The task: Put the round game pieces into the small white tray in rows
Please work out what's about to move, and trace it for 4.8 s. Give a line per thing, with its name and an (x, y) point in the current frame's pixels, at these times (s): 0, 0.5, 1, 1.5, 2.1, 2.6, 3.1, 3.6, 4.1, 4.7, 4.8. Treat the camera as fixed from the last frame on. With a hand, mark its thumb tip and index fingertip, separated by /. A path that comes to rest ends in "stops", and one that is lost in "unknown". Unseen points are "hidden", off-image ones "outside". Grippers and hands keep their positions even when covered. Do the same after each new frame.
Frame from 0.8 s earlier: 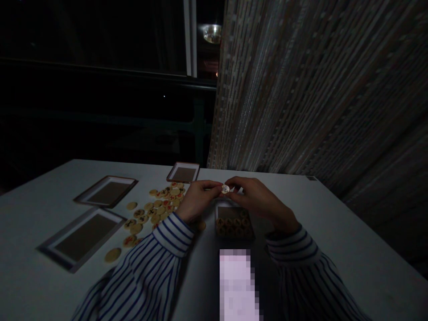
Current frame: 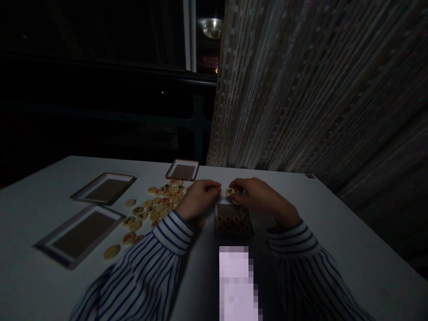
round wooden piece with black character: (230, 191) (235, 198) (236, 204) (235, 209) stops
left hand: (221, 189)/(223, 187) (217, 193)/(218, 192) (217, 196)/(218, 198) stops
right hand: (232, 195)/(229, 190) (237, 201)/(237, 199) (238, 207)/(236, 206) (238, 209)/(235, 209) (238, 209)/(235, 208) (241, 210)/(234, 209) (242, 210)/(234, 210) (246, 207)/(239, 207) (247, 207)/(243, 210) (244, 202)/(244, 204) (244, 201)/(244, 202)

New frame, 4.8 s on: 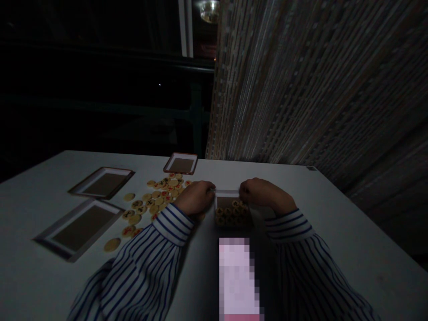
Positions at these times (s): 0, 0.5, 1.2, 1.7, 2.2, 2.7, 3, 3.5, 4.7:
left hand: (215, 192)/(217, 190) (215, 192)/(216, 190) (205, 178)/(207, 179) (197, 171)/(197, 172) (177, 164)/(176, 165) (140, 173)/(142, 173) (130, 179)/(134, 180) (125, 184)/(135, 181) (97, 179)/(108, 176)
right hand: (244, 194)/(244, 195) (242, 192)/(242, 193) (238, 180)/(235, 180) (238, 180)/(233, 179) (235, 181)/(231, 180) (229, 184)/(226, 183) (227, 186)/(223, 185) (208, 186)/(206, 184) (173, 185)/(175, 186)

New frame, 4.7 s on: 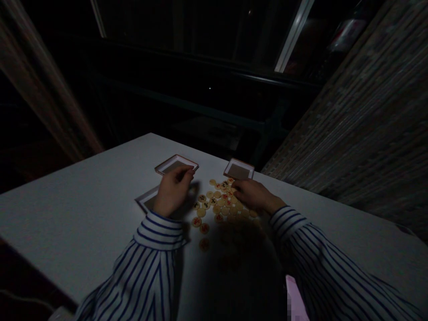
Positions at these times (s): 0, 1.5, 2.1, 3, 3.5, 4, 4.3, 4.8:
round wooden piece with red character: hidden (226, 184) (230, 181) (246, 193) hidden hidden hidden hidden
left hand: (193, 171)/(195, 168) (227, 189)/(227, 182) (219, 182)/(220, 179) (195, 169)/(197, 168) (196, 176)/(198, 174) (198, 178)/(201, 175) (196, 177)/(198, 175) (193, 175)/(195, 172)
right hand: (236, 193)/(235, 193) (230, 183)/(225, 179) (233, 187)/(228, 179) (253, 193)/(252, 193) (232, 189)/(229, 187) (225, 188)/(223, 188) (211, 187)/(211, 186) (211, 188)/(210, 189)

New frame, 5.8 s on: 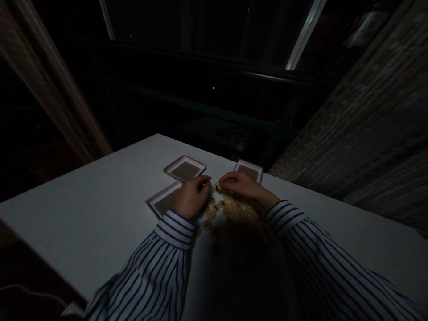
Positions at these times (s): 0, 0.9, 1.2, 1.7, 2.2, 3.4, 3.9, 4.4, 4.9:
round wooden piece with black character: (219, 186) (218, 185) (216, 184) (217, 187) (220, 196) hidden hidden hidden hidden
left hand: (210, 183)/(212, 178) (219, 188)/(219, 182) (216, 185)/(214, 181) (215, 186)/(214, 182) (209, 181)/(209, 179) (216, 188)/(217, 185) (216, 188)/(218, 186) (220, 193)/(221, 185) (224, 193)/(224, 185)
right hand: (221, 185)/(219, 186) (220, 185)/(216, 181) (218, 190)/(214, 183) (219, 192)/(214, 183) (221, 202)/(220, 198) (234, 196)/(230, 196) (228, 198)/(224, 196) (227, 186)/(224, 187) (226, 186)/(222, 187)

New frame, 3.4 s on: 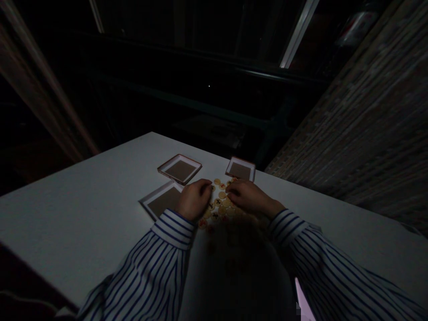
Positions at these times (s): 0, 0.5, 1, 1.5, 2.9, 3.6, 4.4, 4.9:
round wooden piece with dark character: hidden hidden (219, 185) (218, 186) (221, 194) (220, 196) hidden hidden
left hand: (211, 186)/(213, 184) (212, 187)/(214, 185) (216, 191)/(217, 184) (219, 191)/(220, 184) (213, 189)/(214, 185) (211, 186)/(212, 183) (215, 187)/(216, 183) (206, 183)/(208, 177)
right hand: (230, 194)/(226, 194) (224, 196)/(220, 194) (223, 184)/(220, 185) (221, 184)/(218, 186) (222, 193)/(220, 194) (243, 177)/(238, 178) (256, 177)/(250, 176) (235, 199)/(231, 200)

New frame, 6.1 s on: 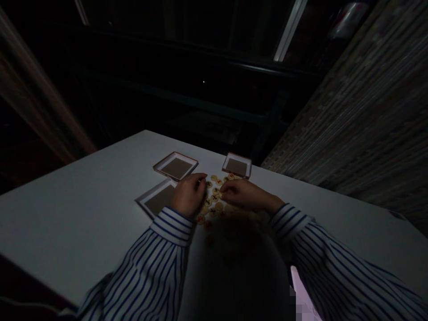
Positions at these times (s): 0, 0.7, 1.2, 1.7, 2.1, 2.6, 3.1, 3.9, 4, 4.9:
left hand: (205, 180)/(208, 176) (222, 192)/(222, 183) (216, 186)/(215, 179) (203, 175)/(201, 171) (202, 176)/(201, 173) (198, 177)/(197, 173) (202, 187)/(199, 189) (202, 171)/(201, 169) (200, 170)/(201, 169) (201, 173)/(203, 173)
right hand: (223, 197)/(221, 195) (225, 185)/(222, 185) (226, 191)/(222, 188) (226, 197)/(220, 196) (225, 198)/(220, 197) (223, 199)/(219, 197) (223, 199)/(223, 200) (227, 197)/(224, 198) (227, 195)/(224, 197) (204, 181)/(201, 178)

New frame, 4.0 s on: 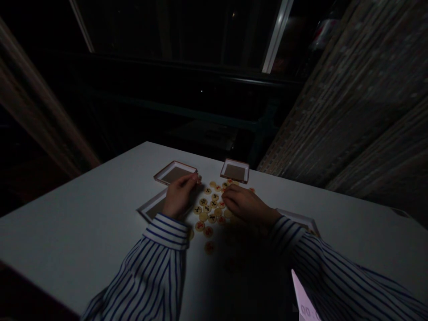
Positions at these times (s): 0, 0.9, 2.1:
round wooden piece with red character: (198, 181) (199, 184) (198, 193)
left hand: (198, 177)/(199, 176) (199, 180)/(201, 179) (189, 176)/(191, 176)
right hand: (226, 200)/(223, 202) (202, 187)/(200, 185) (218, 187)/(219, 190)

